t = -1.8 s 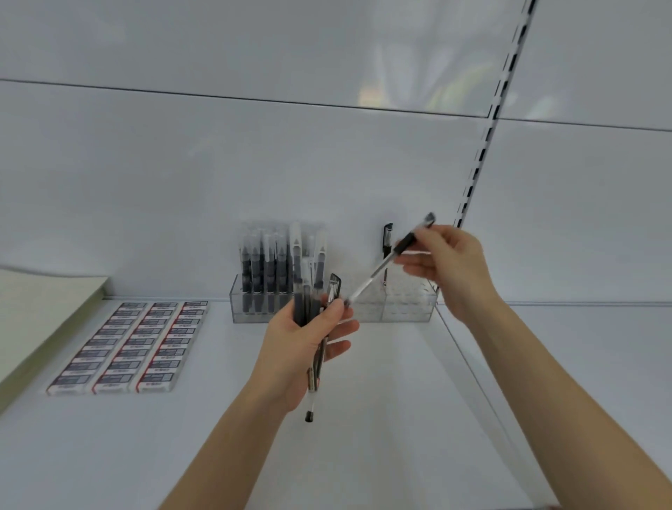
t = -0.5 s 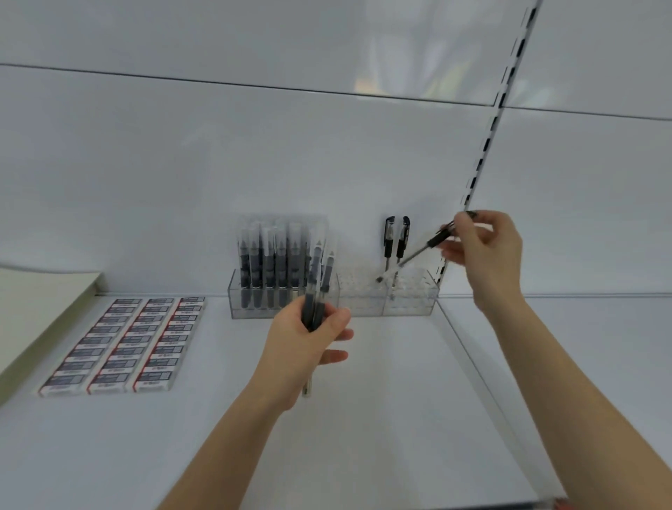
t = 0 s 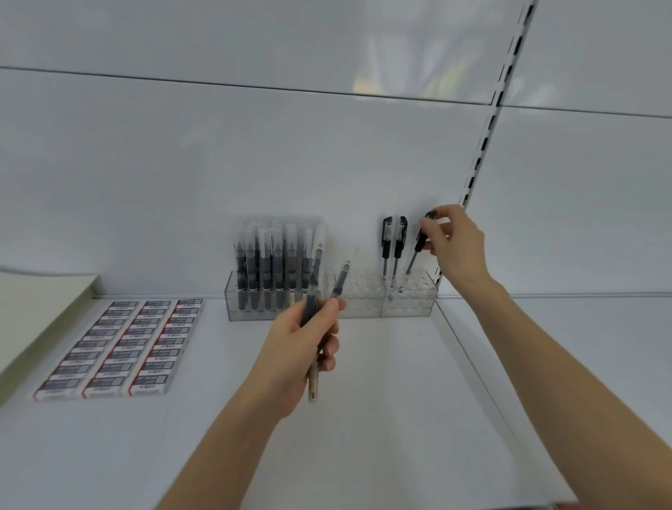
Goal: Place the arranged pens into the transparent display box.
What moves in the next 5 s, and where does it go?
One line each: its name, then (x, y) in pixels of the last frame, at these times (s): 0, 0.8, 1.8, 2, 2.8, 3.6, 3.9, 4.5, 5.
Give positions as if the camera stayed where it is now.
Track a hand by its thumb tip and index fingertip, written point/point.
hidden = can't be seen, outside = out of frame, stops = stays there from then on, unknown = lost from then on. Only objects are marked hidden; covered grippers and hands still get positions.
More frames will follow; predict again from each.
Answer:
clear-capped gel pen: (333, 300) (352, 276) (319, 269) hidden hidden hidden hidden hidden hidden
clear-capped gel pen: hidden (303, 315) (286, 329) (297, 324) (340, 229) (326, 263) (326, 263) hidden hidden
clear-capped gel pen: (312, 294) (297, 291) (255, 293) (267, 290) (255, 286) (310, 297) (357, 254) (326, 268) (327, 271)
left hand: (337, 302)/(348, 309) (319, 307)/(332, 306) (290, 303)/(296, 306) (302, 301)/(306, 304) (255, 300)/(271, 313) (313, 314)/(318, 311) (313, 357)/(300, 317) (301, 381)/(289, 348) (301, 387)/(293, 354)
right hand: (425, 219)/(426, 217) (368, 237)/(366, 242) (313, 248)/(321, 245) (315, 257)/(317, 275) (346, 199)/(346, 205) (328, 265)/(322, 271) (379, 219)/(384, 220) (327, 244)/(332, 246) (387, 315)/(392, 293)

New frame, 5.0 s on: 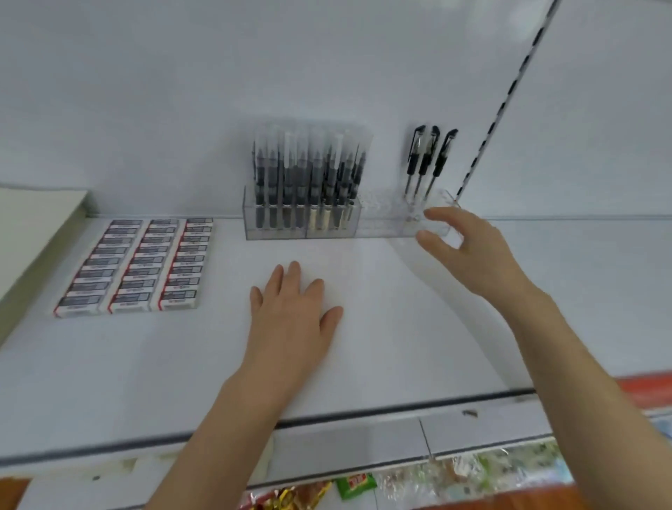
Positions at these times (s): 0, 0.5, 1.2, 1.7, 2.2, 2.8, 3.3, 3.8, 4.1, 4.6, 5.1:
left hand: (336, 298)/(320, 270) (665, 444)/(627, 384) outside outside outside outside outside outside outside outside outside
right hand: (420, 229)/(421, 208) outside outside outside outside outside outside outside outside outside outside

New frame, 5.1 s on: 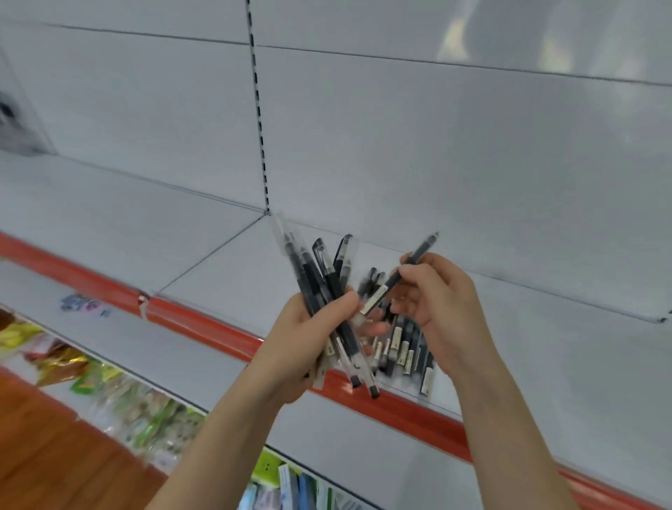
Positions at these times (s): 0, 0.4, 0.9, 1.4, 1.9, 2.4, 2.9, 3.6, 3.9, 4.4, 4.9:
bunch of gel pens: (326, 305) (158, 340) outside outside outside outside outside outside outside outside outside
clear-capped gel pen: (400, 273) (197, 279) outside outside outside outside outside outside hidden hidden hidden
left hand: (360, 291)/(370, 299) (185, 332)/(181, 332) outside outside outside outside outside outside outside outside outside
right hand: (397, 267)/(393, 265) (206, 253)/(207, 241) outside outside outside outside outside outside outside outside (14, 104)/(25, 106)

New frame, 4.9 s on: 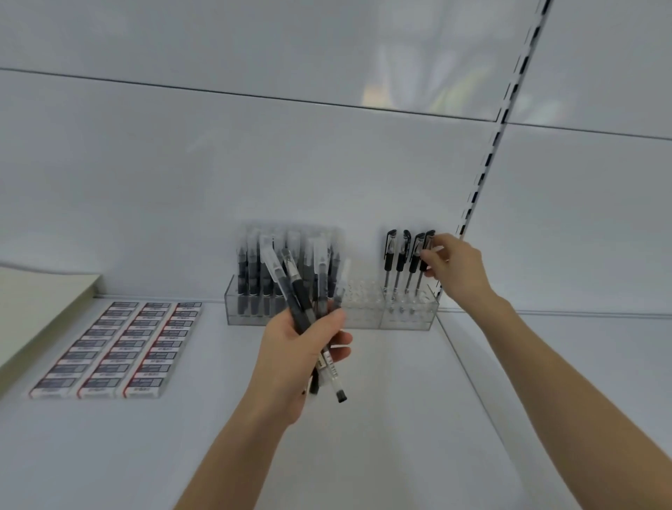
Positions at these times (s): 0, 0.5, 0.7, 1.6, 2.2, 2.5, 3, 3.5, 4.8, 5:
bunch of gel pens: (308, 310) (329, 318) (288, 311) (281, 321) (314, 319) (295, 319) (291, 330) (340, 323) hidden hidden
clear-capped gel pen: (336, 302) (361, 323) (381, 261) (341, 271) hidden hidden hidden hidden hidden hidden
clear-capped gel pen: (321, 289) (346, 302) (305, 291) (312, 302) (394, 286) (381, 245) (346, 272) hidden hidden hidden
black-capped gel pen: hidden (334, 302) (293, 305) (288, 315) (331, 323) (315, 326) (317, 335) (389, 317) (394, 265) (394, 265)
black-capped gel pen: hidden (326, 318) (288, 321) (275, 332) (316, 330) (297, 331) (290, 338) (343, 344) (376, 304) (415, 246)
clear-capped gel pen: (288, 294) (310, 302) (267, 306) (255, 312) (300, 306) (285, 307) (275, 314) (338, 308) (313, 317) (290, 321)
left hand: (343, 312)/(345, 307) (358, 311)/(365, 308) (315, 304)/(322, 302) (304, 310)/(310, 309) (339, 311)/(343, 313) (320, 315)/(330, 315) (315, 319)/(320, 321) (371, 316)/(365, 315) (330, 320)/(341, 323) (306, 318)/(309, 336)
right hand: (422, 249)/(426, 248) (364, 280)/(365, 293) (409, 212)/(405, 219) (357, 241)/(353, 253) (417, 248)/(420, 251) (408, 200)/(403, 206) (347, 247)/(351, 247) (410, 267)/(415, 263) (393, 260)/(391, 269) (432, 220)/(431, 220)

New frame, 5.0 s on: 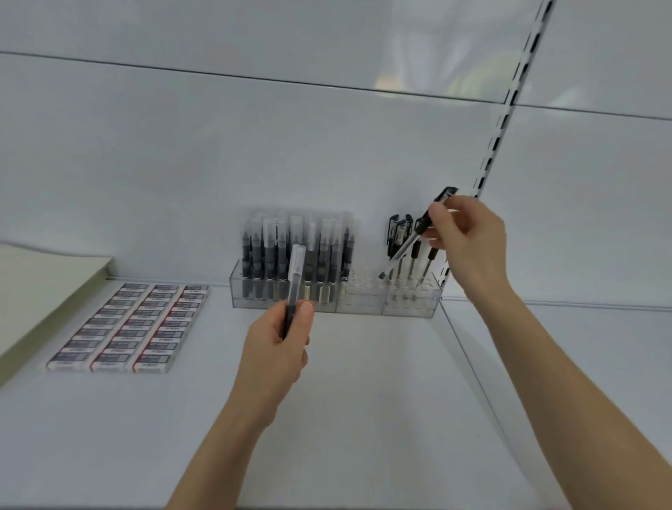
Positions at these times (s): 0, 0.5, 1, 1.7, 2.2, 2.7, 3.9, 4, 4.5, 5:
black-capped gel pen: (418, 231) (409, 258) (412, 255) (412, 255) (412, 255) (412, 255) hidden hidden hidden hidden
clear-capped gel pen: (291, 302) (309, 303) (358, 311) (351, 255) (344, 265) (346, 272) hidden hidden hidden hidden
left hand: (306, 300)/(310, 318) (309, 309)/(322, 315) (358, 324)/(363, 321) (320, 374)/(307, 343) (320, 373)/(309, 344) (388, 425)/(377, 392) outside outside outside outside
right hand: (435, 204)/(434, 205) (414, 234)/(414, 240) (371, 273)/(365, 280) (359, 214)/(356, 216) (346, 255)/(357, 242) (495, 357)/(497, 332) outside outside outside outside

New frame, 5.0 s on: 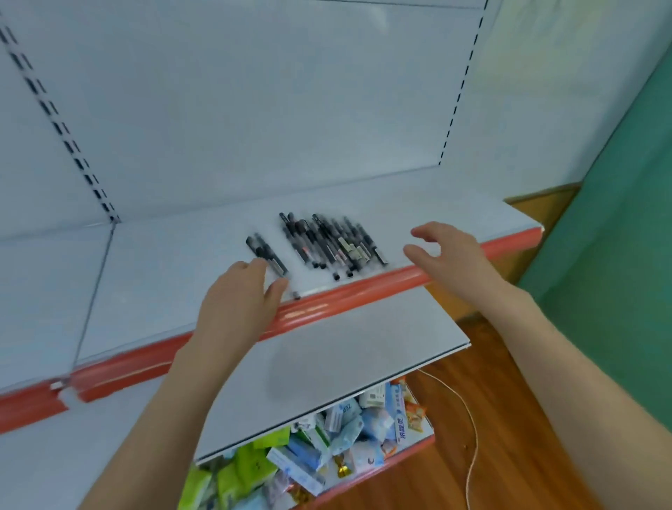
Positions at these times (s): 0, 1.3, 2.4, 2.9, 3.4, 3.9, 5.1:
bunch of gel pens: (284, 252) (301, 233) (142, 348) hidden hidden hidden hidden
clear-capped gel pen: (371, 244) (388, 235) (184, 297) hidden hidden hidden outside
left hand: (282, 271)/(262, 257) (308, 232)/(295, 228) (179, 307)/(167, 294) unknown
right hand: (405, 244)/(408, 228) (370, 227)/(391, 221) (152, 277)/(151, 286) unknown

